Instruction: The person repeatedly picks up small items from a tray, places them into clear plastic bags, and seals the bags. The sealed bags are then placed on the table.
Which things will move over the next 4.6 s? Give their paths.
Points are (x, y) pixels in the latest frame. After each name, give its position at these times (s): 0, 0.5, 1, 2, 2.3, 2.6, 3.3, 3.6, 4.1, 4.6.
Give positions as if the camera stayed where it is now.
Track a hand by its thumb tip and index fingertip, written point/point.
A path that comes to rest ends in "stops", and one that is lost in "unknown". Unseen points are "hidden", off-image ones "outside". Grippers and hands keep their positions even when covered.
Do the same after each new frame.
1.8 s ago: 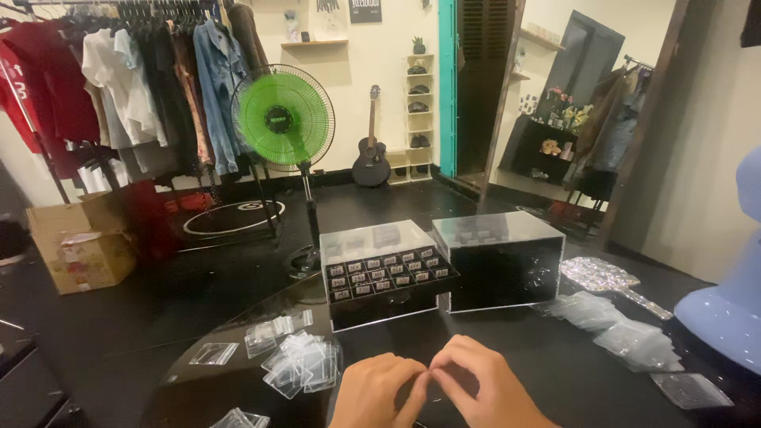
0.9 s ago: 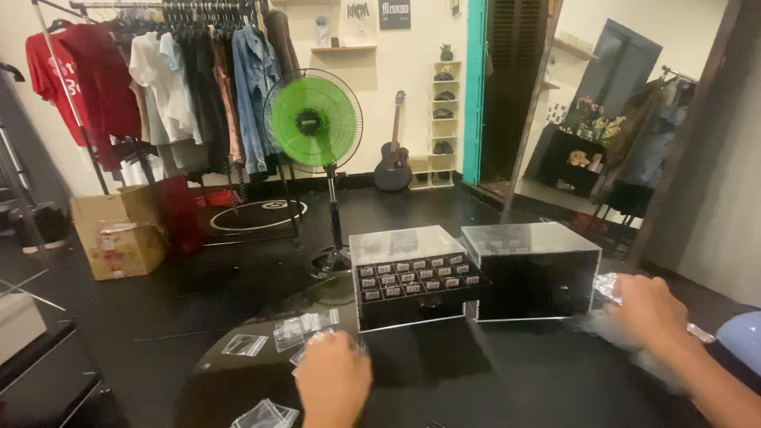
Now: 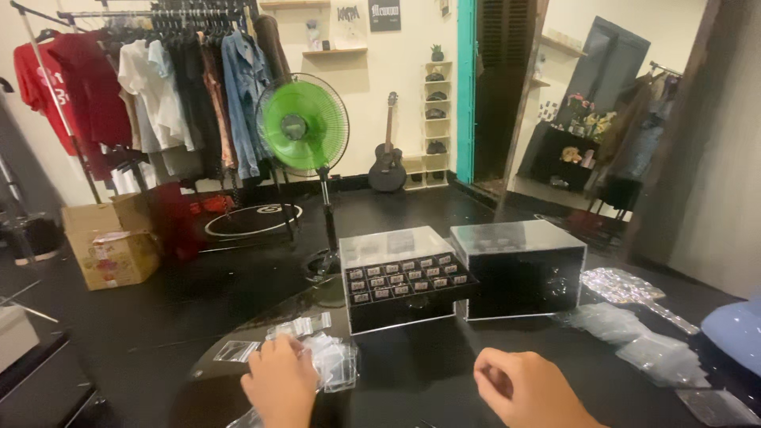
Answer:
small clear zip bag: (304, 351) (445, 387) (455, 399) (456, 405) (456, 407) (448, 389) (435, 376) (429, 373) stops
left hand: (307, 354)/(299, 354) (439, 391)/(441, 387) (439, 379)/(449, 391) (463, 404)/(451, 409) (455, 393)/(450, 395) (459, 397)/(454, 359) (446, 381)/(433, 362) (440, 378)/(430, 360) (437, 378)/(424, 361) (436, 377)/(423, 361)
right hand: (483, 381)/(486, 391) (457, 391)/(457, 402) (453, 376)/(468, 397) (461, 392)/(466, 399) (454, 404)/(465, 402) (459, 387)/(474, 391) (428, 288)/(431, 289) stops

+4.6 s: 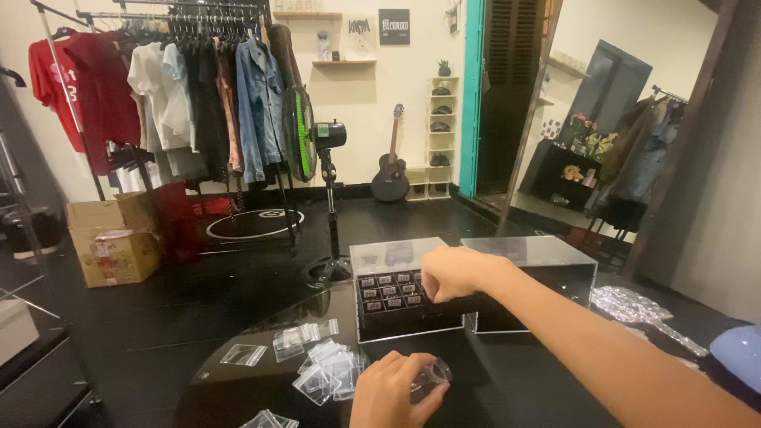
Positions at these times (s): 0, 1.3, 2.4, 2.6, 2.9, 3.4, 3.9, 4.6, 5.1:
small clear zip bag: (433, 377) (425, 377) (447, 400) (449, 399) (447, 395) (448, 398) (448, 391) (446, 397) (448, 400)
left hand: (444, 384)/(432, 367) (443, 385)/(422, 371) (440, 378)/(439, 380) (447, 390)/(444, 383) (439, 384)/(431, 390) (440, 383)/(438, 385) (435, 371)/(434, 386) (436, 379)/(436, 388) (444, 389)/(439, 389)
right hand: (442, 295)/(440, 302) (435, 365)/(439, 369) (455, 381)/(454, 388) (459, 382)/(458, 390) (456, 376)/(455, 383) (456, 377)/(456, 386) (463, 376)/(458, 380) (455, 379)/(456, 387) (453, 383)/(459, 388)

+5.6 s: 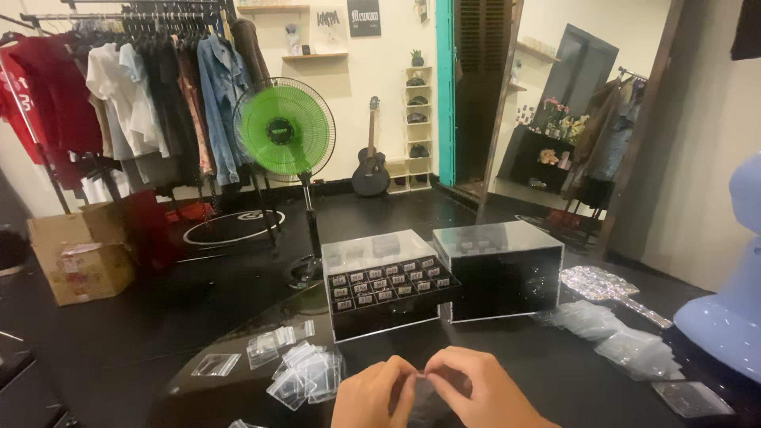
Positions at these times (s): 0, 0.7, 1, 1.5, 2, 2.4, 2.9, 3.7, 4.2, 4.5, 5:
small clear zip bag: (422, 394) (566, 315) hidden hidden hidden hidden hidden hidden hidden hidden hidden
small clear zip bag: hidden hidden hidden (345, 334) (429, 386) (427, 408) (424, 395) (427, 409) (426, 403) (421, 394) (420, 396)
left hand: (412, 378)/(411, 380) (328, 377)/(320, 364) (297, 385)/(297, 376) (335, 340)/(341, 337) (411, 380)/(421, 382) (418, 385)/(420, 376) (417, 383)/(420, 367) (421, 405)/(431, 395) (439, 426)/(435, 390) (437, 410)/(429, 367) (434, 412)/(428, 371)
right hand: (428, 377)/(426, 385) (571, 300)/(583, 301) (561, 291)/(561, 294) (468, 336)/(464, 342) (427, 392)/(434, 378) (427, 401)/(431, 385) (429, 380)/(433, 393) (430, 391)/(435, 398) (424, 386)/(441, 401) (436, 389)/(447, 395) (435, 392)/(446, 398)

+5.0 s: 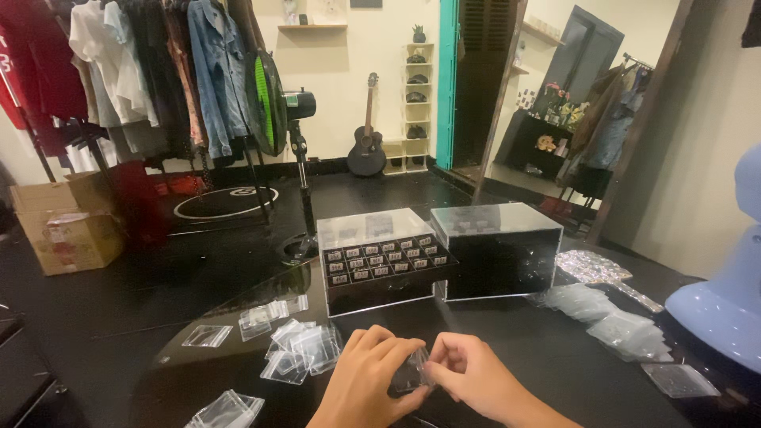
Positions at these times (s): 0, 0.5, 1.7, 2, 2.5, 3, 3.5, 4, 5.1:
small clear zip bag: (411, 372) (412, 368) (398, 357) (393, 350) (400, 353) (409, 364) (408, 361) (409, 366) (410, 356)
left hand: (425, 387)/(421, 348) (423, 386)/(420, 346) (410, 367)/(399, 339) (409, 361)/(395, 340) (418, 367)/(403, 343) (402, 358)/(400, 356) stops
right hand: (426, 369)/(438, 375) (427, 368)/(433, 374) (405, 270)/(404, 271) (405, 261)/(413, 266) (408, 337)/(407, 328) (412, 356)/(414, 362) (411, 352)/(413, 359) (414, 357)/(416, 364) (419, 344)/(419, 353)

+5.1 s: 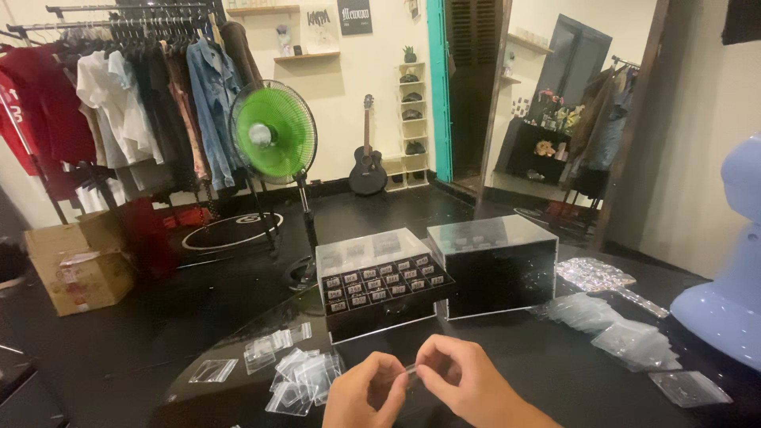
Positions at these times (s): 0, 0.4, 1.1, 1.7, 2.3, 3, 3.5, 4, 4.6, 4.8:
small clear zip bag: (411, 380) (411, 389) (577, 302) hidden hidden hidden hidden hidden hidden hidden
small clear zip bag: hidden hidden hidden hidden (274, 372) (350, 381) (424, 390) (420, 392) (425, 393) (430, 392)
left hand: (405, 379)/(401, 382) (397, 375)/(404, 376) (389, 379)/(391, 380) (304, 386)/(298, 379) (274, 377)/(271, 377) (421, 379)/(410, 375) (405, 363)/(422, 356) (422, 373)/(420, 371) (420, 376)/(418, 377) (415, 397)/(421, 384)
right hand: (419, 368)/(420, 377) (423, 370)/(423, 374) (590, 288)/(585, 278) (534, 291)/(536, 303) (494, 317)/(497, 331) (416, 406)/(418, 404) (420, 378)/(420, 390) (430, 367)/(434, 377) (431, 375)/(431, 385) (439, 378)/(437, 384)

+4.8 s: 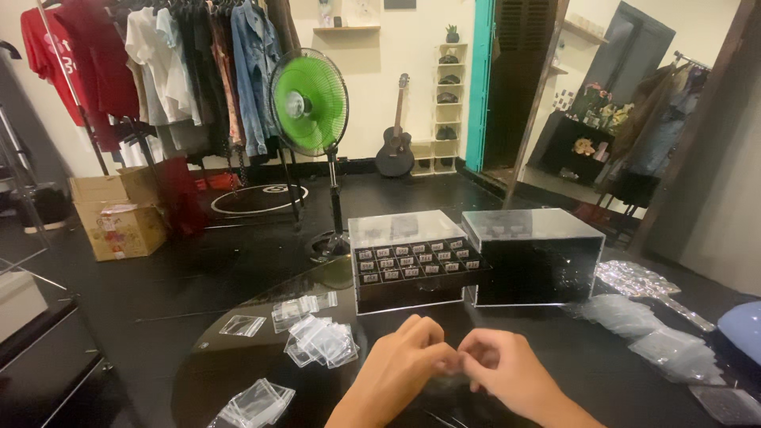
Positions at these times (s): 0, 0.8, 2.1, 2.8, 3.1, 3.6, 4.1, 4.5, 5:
small clear zip bag: (453, 373) (443, 367) (442, 363) (435, 350) (437, 350) (444, 366) (450, 374) stops
left hand: (439, 376)/(447, 364) (451, 381)/(453, 350) (446, 374)/(435, 367) (447, 361)/(433, 343) (449, 363)/(438, 345) (434, 349)/(428, 350) (439, 354)/(430, 361) (432, 351)/(431, 359) (436, 365)/(428, 366)
right hand: (463, 361)/(461, 367) (448, 360)/(463, 369) (437, 269)/(434, 276) (448, 329)/(457, 333) (450, 328)/(454, 342) (443, 348)/(444, 355) (443, 352)/(448, 361) (446, 346)/(448, 356) (438, 357)/(444, 361)

